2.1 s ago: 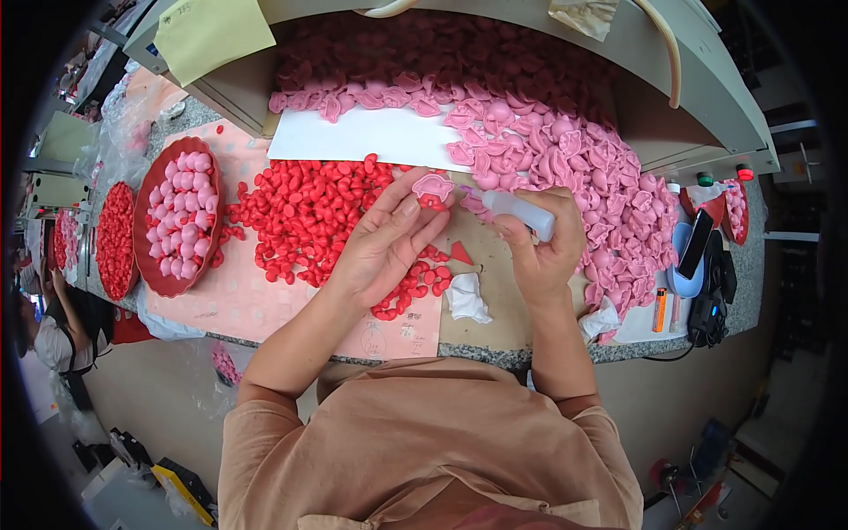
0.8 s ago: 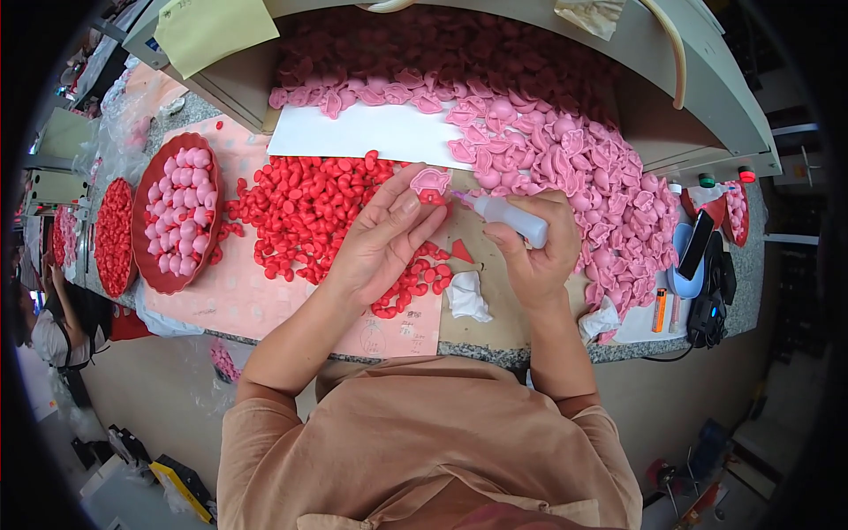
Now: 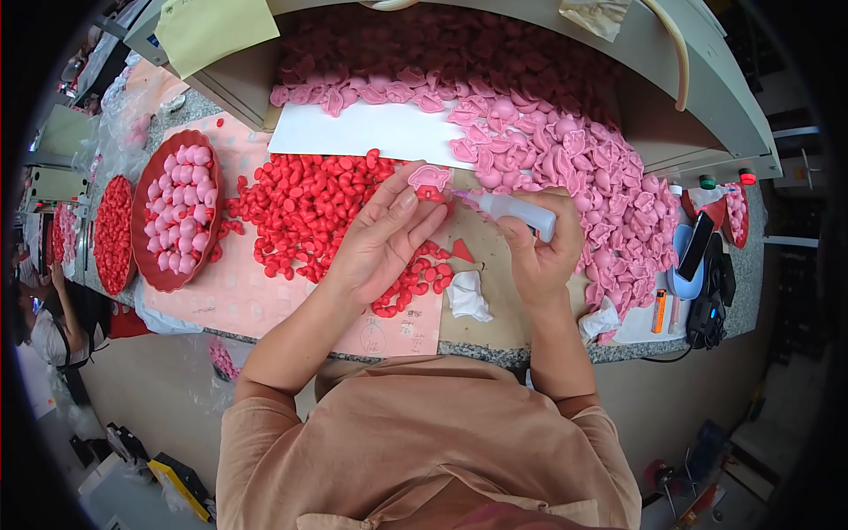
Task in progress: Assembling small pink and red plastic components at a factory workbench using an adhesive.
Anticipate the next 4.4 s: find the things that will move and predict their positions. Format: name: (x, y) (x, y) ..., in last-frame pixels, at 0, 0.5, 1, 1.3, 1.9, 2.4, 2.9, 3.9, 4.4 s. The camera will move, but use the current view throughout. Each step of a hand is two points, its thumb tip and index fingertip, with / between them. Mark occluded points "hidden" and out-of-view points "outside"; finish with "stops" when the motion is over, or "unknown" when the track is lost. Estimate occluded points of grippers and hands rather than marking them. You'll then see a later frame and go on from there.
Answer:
translucent glue bottle with purple nozzle: (517, 213) (513, 215) (510, 216) (509, 215) (548, 206) (489, 273) (496, 286) (473, 272) (516, 269)
pink plastic half-shell with red feet: (429, 180) (441, 198) (444, 200) (443, 199) (406, 190) (362, 197) (399, 225) (421, 235) (406, 221)
plain pink plastic half-shell: hidden hidden hidden hidden hidden (478, 257) (479, 270) (435, 241) (462, 259)
left hand: (408, 195)/(418, 165) (414, 200)/(436, 177) (417, 199)/(437, 177) (415, 199)/(438, 178) (373, 185)/(407, 184) (329, 191)/(359, 194) (369, 217)/(390, 223) (398, 225)/(428, 219) (378, 210)/(399, 216)
right hand: (487, 221)/(517, 199) (494, 225)/(519, 201) (494, 224)/(515, 202) (495, 222)/(513, 202) (532, 208)/(548, 202) (482, 263)/(484, 244) (483, 282)/(492, 261) (439, 260)/(442, 230) (482, 262)/(489, 247)

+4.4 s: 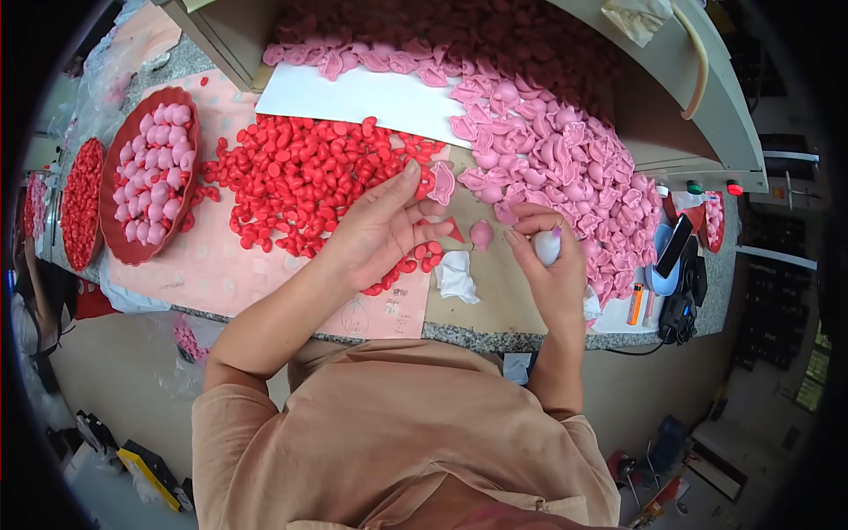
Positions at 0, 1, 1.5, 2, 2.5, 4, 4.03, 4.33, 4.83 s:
translucent glue bottle with purple nozzle: (547, 245) (540, 201) (527, 201) (558, 229) (509, 257) (484, 231) (483, 231) (486, 247) (527, 241)
pink plastic half-shell with red feet: (439, 183) (446, 177) (445, 179) (429, 163) (437, 182) (433, 221) (433, 221) (437, 223) (461, 216)
plain pink plastic half-shell: (481, 235) (481, 235) (481, 235) (481, 235) (489, 238) (440, 221) (439, 221) (444, 227) (475, 208)
left hand: (408, 168)/(429, 177) (417, 166)/(442, 165) (418, 168)/(447, 166) (396, 152)/(421, 155) (406, 171)/(425, 171) (413, 213)/(430, 209) (413, 213)/(429, 210) (428, 232)/(437, 222) (438, 212)/(447, 188)
right hand: (511, 236)/(520, 221) (537, 209)/(541, 188) (514, 210)/(528, 190) (522, 228)/(537, 213) (496, 252)/(498, 223) (445, 230)/(442, 209) (444, 230)/(441, 210) (442, 243)/(450, 212) (458, 237)/(481, 192)

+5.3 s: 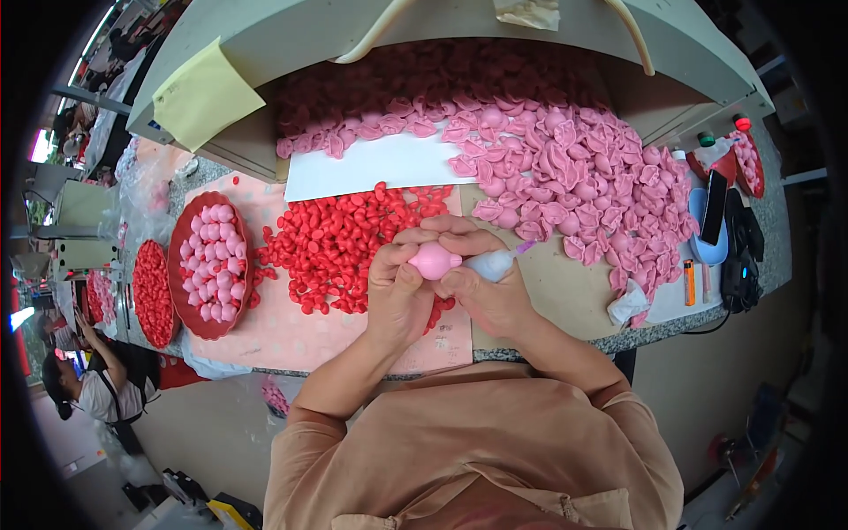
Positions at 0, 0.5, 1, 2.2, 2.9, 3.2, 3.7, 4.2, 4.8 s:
translucent glue bottle with purple nozzle: (492, 265) (525, 250) (521, 249) (507, 262) (421, 288) (413, 291) (424, 285) (451, 273) (494, 254)
pink plastic half-shell with red feet: (431, 265) (462, 248) (459, 246) (446, 251) (377, 278) (379, 283) (388, 273) (407, 263) (442, 246)
plain pink plastic half-shell: (433, 260) (467, 242) (464, 240) (459, 254) (366, 292) (365, 299) (377, 288) (406, 273) (454, 250)
left hand: (402, 274)/(406, 252) (432, 252)/(439, 234) (429, 248)/(441, 230) (449, 267)/(428, 229) (380, 297)/(357, 269) (381, 303)/(367, 279) (390, 294)/(379, 267) (410, 284)/(399, 253) (449, 265)/(437, 233)
right hand: (450, 282)/(444, 245) (482, 260)/(483, 234) (481, 259)/(481, 231) (465, 267)/(454, 237) (395, 287)/(384, 256) (391, 294)/(384, 262) (400, 285)/(395, 257) (424, 274)/(417, 246) (459, 259)/(451, 230)

